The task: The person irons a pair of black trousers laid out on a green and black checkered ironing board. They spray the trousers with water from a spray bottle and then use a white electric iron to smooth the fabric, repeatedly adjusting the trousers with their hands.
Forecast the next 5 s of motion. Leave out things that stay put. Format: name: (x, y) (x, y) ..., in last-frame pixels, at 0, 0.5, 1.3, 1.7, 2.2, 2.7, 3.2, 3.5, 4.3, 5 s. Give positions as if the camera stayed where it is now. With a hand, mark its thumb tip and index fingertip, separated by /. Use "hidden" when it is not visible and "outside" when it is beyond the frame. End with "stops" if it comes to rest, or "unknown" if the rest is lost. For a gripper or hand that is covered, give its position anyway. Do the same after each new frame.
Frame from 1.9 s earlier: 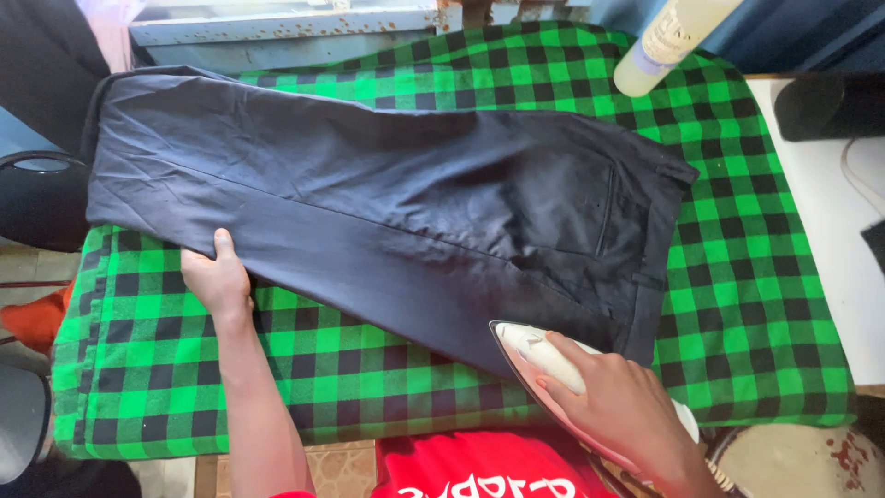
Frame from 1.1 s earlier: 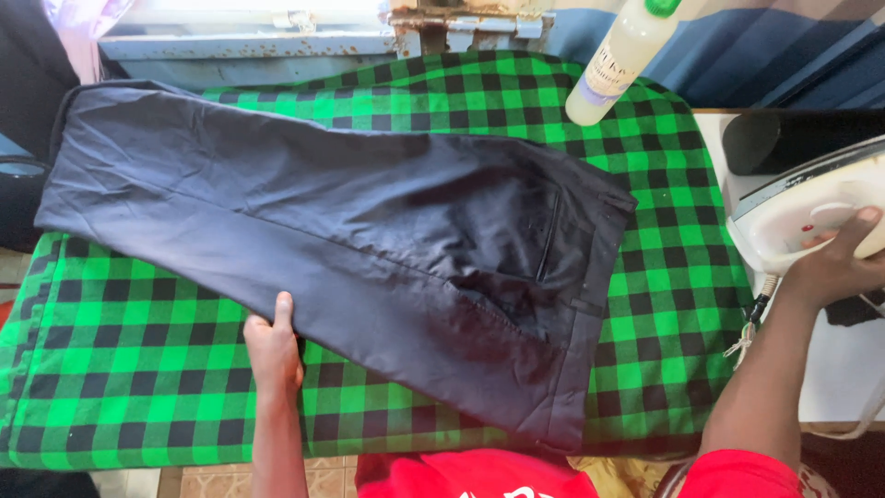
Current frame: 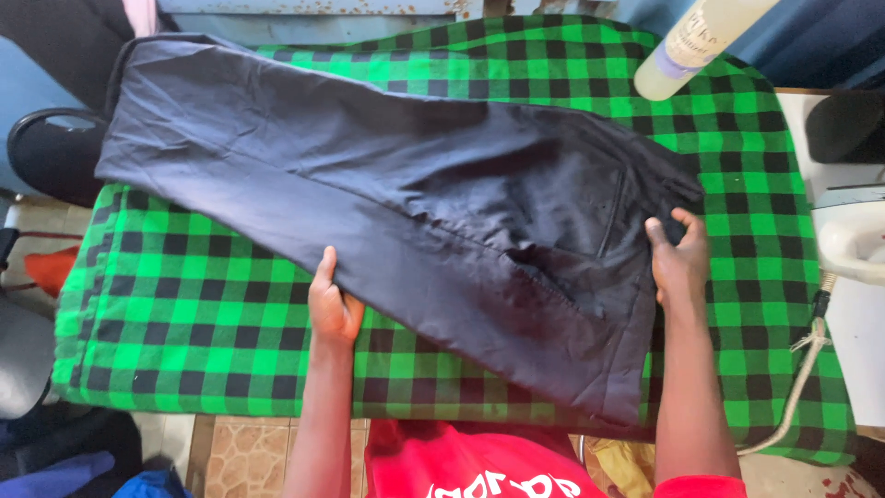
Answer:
black trousers: (408, 208) (507, 178) (477, 175) (476, 183) (465, 180) (444, 177) (437, 177) (446, 191) (436, 184) (436, 184)
spray bottle with green nozzle: (696, 41) (696, 41) (725, 11) (791, 278) (744, 385) (523, 294) (448, 234) (453, 245) (488, 230) (444, 347)
left hand: (332, 250)/(340, 240) (352, 224)/(352, 233) (248, 176)/(243, 175) (217, 161)/(212, 160) (123, 132)/(125, 116) (101, 132)/(102, 146) (164, 211)/(165, 195) (161, 169)/(139, 155) (269, 224)/(257, 205) (149, 207)/(176, 193)
right hand: (650, 221)/(673, 214) (756, 204)/(781, 188) outside (749, 336)/(717, 274) (731, 350)/(695, 312) (532, 309)/(502, 282) (506, 233)/(483, 215) (530, 246)/(501, 229) (581, 247)/(564, 227) (528, 336)/(518, 331)

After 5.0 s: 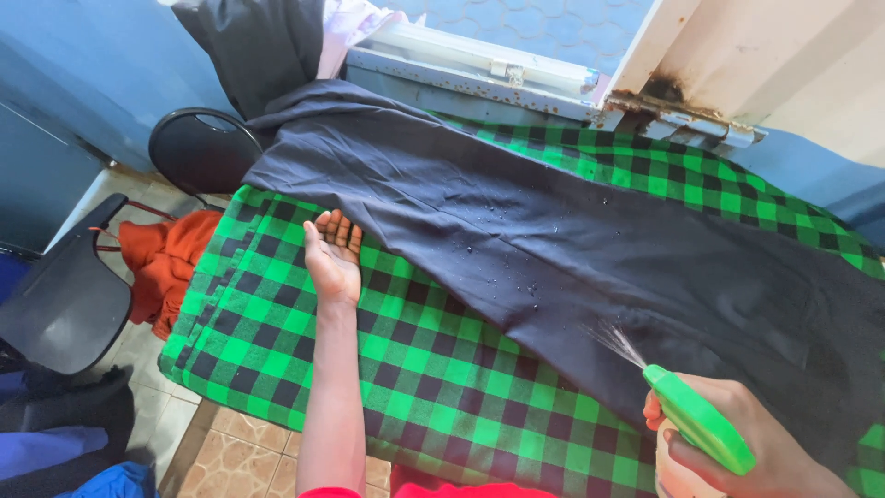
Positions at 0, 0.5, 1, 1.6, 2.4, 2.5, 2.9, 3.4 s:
black trousers: (567, 270) (567, 270) (563, 270) (572, 261) (558, 239) (556, 244) (553, 250) (553, 257)
spray bottle with green nozzle: (694, 443) (695, 427) outside (881, 159) stops
left hand: (303, 221)/(326, 213) (298, 220)/(328, 208) (339, 219)/(344, 211) (354, 219)/(336, 211) (190, 81)/(210, 71) (197, 115)/(222, 100) (256, 179)/(263, 171) (257, 153)/(251, 153)
right hand: (662, 435)/(651, 428) (688, 405)/(668, 385) outside outside (678, 291)/(687, 258) (671, 302)/(679, 272) (641, 292)/(645, 269) (633, 307)/(633, 285)

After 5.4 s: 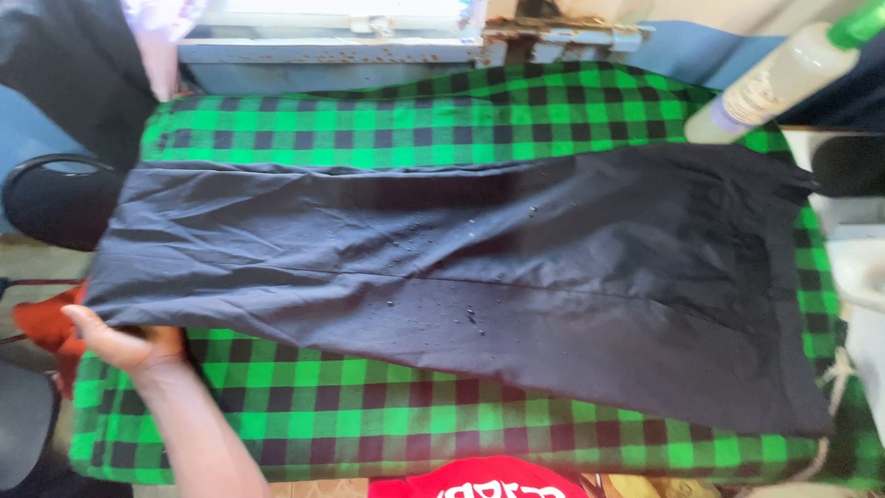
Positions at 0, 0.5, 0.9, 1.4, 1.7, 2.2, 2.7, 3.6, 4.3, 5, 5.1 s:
black trousers: (477, 277) (472, 279) (468, 289) (439, 287) (445, 273) (440, 241) (441, 255) (419, 260) (457, 252) (438, 287) (438, 285)
white electric iron: hidden hidden hidden (498, 359) (434, 339) (380, 325) (303, 312) (259, 344) (342, 331) (384, 246) (363, 241)
left hand: (69, 310)/(101, 258) (122, 309)/(137, 278) (130, 299)/(150, 285) (109, 299)/(81, 310) (76, 283)/(91, 280) (90, 278)/(83, 279) (70, 284)/(64, 279) (66, 290)/(76, 286) (81, 297)/(92, 293) (74, 295)/(82, 290) (74, 293)/(82, 289)

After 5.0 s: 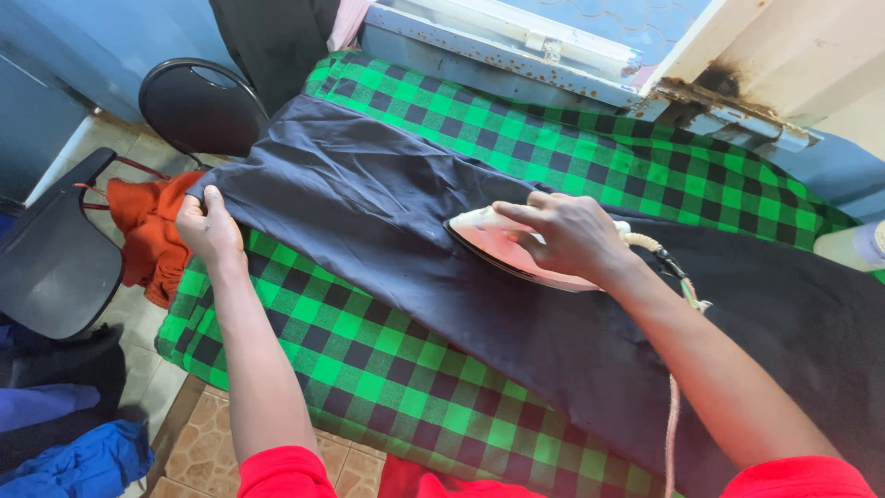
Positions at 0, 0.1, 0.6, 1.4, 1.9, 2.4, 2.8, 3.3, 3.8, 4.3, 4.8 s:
black trousers: (532, 304) (533, 302) (494, 285) (521, 255) (514, 307) (517, 286) (520, 283) (513, 304) (509, 278) (504, 272) (490, 293)
white electric iron: (526, 249) (505, 238) (413, 170) (540, 302) (420, 219) (605, 288) (653, 297) (526, 233) (439, 180) (405, 160) (540, 276)
left hand: (210, 190)/(216, 188) (209, 188)/(216, 187) (205, 183)/(213, 182) (281, 226)/(244, 209) (261, 225)/(218, 220) (415, 140)/(416, 136) (415, 129)/(414, 128) (359, 112)/(353, 106) (299, 240)/(250, 237) (240, 195)/(247, 188) (224, 187)/(233, 180)
right hand: (514, 237)/(496, 208) (493, 227)/(474, 198) (385, 151)/(374, 123) (530, 308)/(501, 278) (389, 202)/(385, 171) (590, 261)/(589, 229) (636, 268)/(634, 230) (500, 213)/(493, 186) (406, 151)/(414, 131) (360, 123)/(374, 114) (514, 251)/(502, 221)

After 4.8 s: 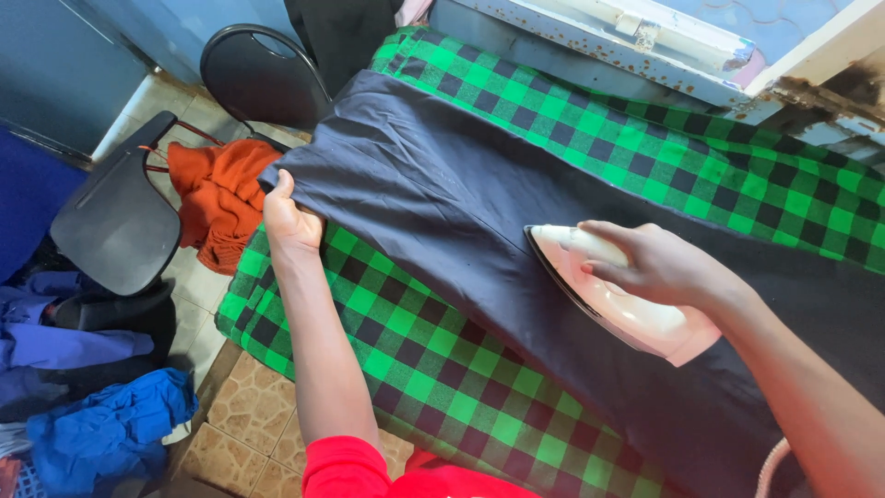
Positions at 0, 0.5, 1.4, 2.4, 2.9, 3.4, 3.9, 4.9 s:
black trousers: (546, 297) (529, 279) (600, 299) (624, 317) (628, 319) (629, 310) (636, 327) (654, 326)
white electric iron: (615, 293) (414, 184) (765, 478) outside outside outside outside outside
left hand: (284, 165)/(292, 158) (253, 156)/(274, 155) (262, 162)/(275, 143) (430, 255)/(443, 239) (467, 283)/(483, 264) (506, 305)/(513, 283) (513, 313)/(522, 295) (448, 251)/(465, 234)
right hand: (590, 264)/(576, 228) (367, 149)/(379, 131) (642, 415)/(646, 374) outside outside outside outside outside

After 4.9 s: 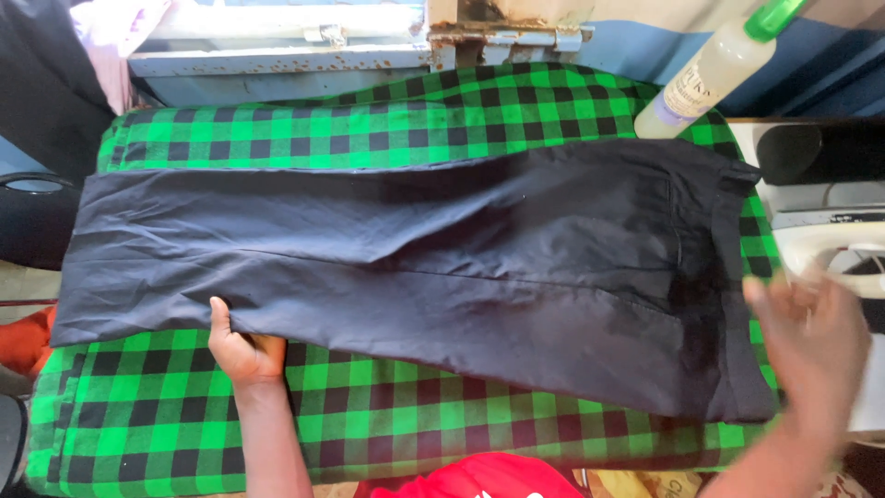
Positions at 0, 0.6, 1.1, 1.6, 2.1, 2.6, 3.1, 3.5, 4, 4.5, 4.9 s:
black trousers: (436, 270) (413, 273) (414, 263) (424, 272) (433, 273) (428, 120) (401, 178) (421, 217) (441, 259) (428, 248) (457, 245)
spray bottle with green nozzle: (708, 76) (742, 90) (786, 200) (834, 318) (834, 318) (834, 318) (834, 318) (834, 318) (834, 318) hidden hidden
left hand: (216, 298)/(232, 275) (210, 297)/(227, 274) (220, 288)/(234, 262) (215, 293)/(230, 271) (171, 299)/(182, 274) (35, 194)/(11, 198) outside outside (73, 276)/(69, 267) (352, 167)/(345, 166) (460, 198)/(451, 173)
right hand: (749, 282)/(788, 280) (727, 82)/(797, 60) unknown

